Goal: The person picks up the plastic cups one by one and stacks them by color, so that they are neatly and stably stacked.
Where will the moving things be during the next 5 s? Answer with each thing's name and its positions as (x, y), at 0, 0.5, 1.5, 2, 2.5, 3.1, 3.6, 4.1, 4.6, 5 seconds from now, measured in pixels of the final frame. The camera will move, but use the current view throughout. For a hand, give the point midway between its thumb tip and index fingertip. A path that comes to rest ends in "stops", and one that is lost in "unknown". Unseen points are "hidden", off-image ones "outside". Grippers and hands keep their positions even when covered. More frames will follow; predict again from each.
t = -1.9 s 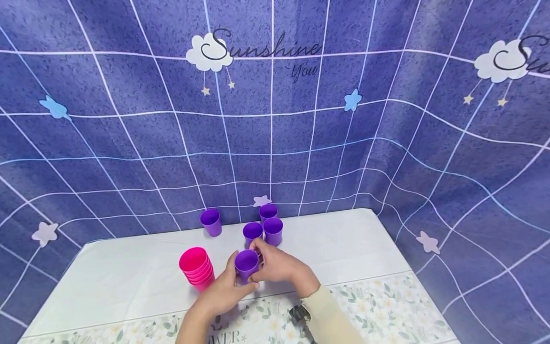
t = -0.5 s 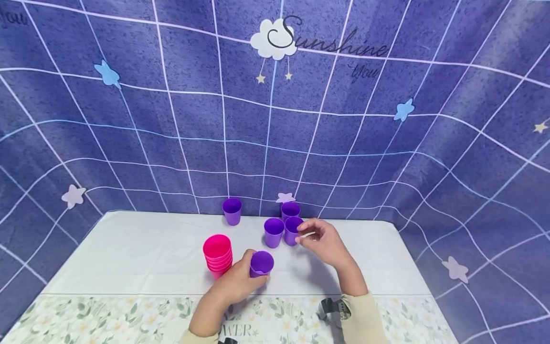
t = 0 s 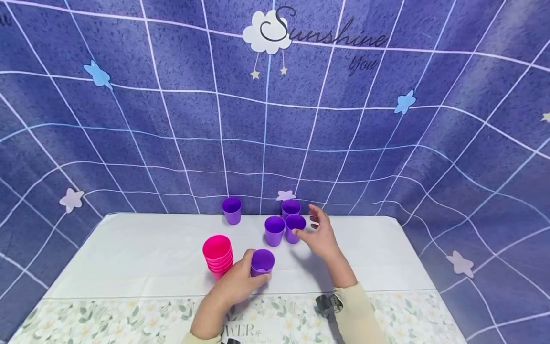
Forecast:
purple plastic cup: (295, 228) (295, 228) (294, 222) (272, 235) (267, 244) (265, 252) (266, 256) stops
right hand: (296, 218) (290, 223) (286, 217) (263, 230) (257, 240) (257, 253) (257, 259) (279, 234) (274, 233) (274, 235)

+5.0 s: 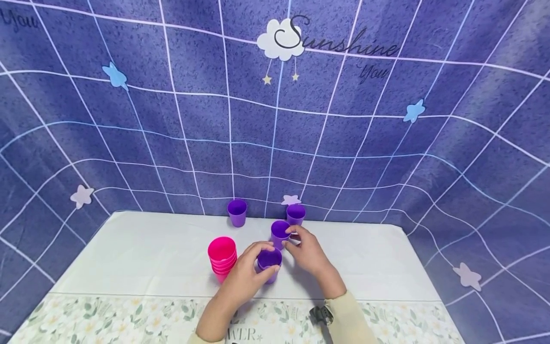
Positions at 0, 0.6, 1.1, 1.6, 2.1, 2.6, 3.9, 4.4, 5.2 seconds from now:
purple plastic cup: (280, 233) (286, 232) (291, 229) (281, 238) (273, 246) (264, 254) stops
right hand: (279, 238) (285, 238) (294, 233) (290, 239) (282, 246) (271, 251) (289, 227) stops

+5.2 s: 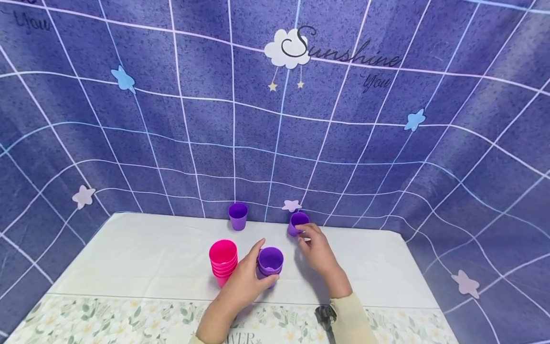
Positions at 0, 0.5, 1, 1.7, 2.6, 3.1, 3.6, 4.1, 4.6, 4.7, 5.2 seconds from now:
purple plastic cup: (298, 224) (296, 223) (292, 231) (288, 239) (271, 255) (269, 256) (271, 257) (270, 260) (272, 257) stops
right hand: (291, 233) (291, 233) (291, 231) (283, 230) (262, 253) (260, 256) (268, 242) (272, 226) (251, 218) (247, 217) (239, 217)

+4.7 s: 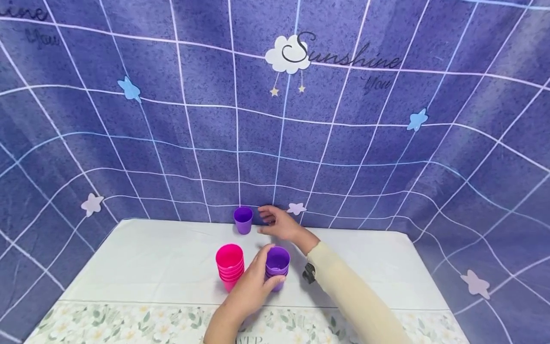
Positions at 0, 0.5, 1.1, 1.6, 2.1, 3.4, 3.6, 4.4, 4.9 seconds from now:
purple plastic cup: (243, 220) (244, 221) (258, 218) (278, 214) (289, 217) (283, 242) (282, 245) (281, 254) (278, 254)
right hand: (252, 220) (244, 220) (254, 222) (268, 214) (279, 215) (275, 239) (274, 243) (272, 256) (277, 250)

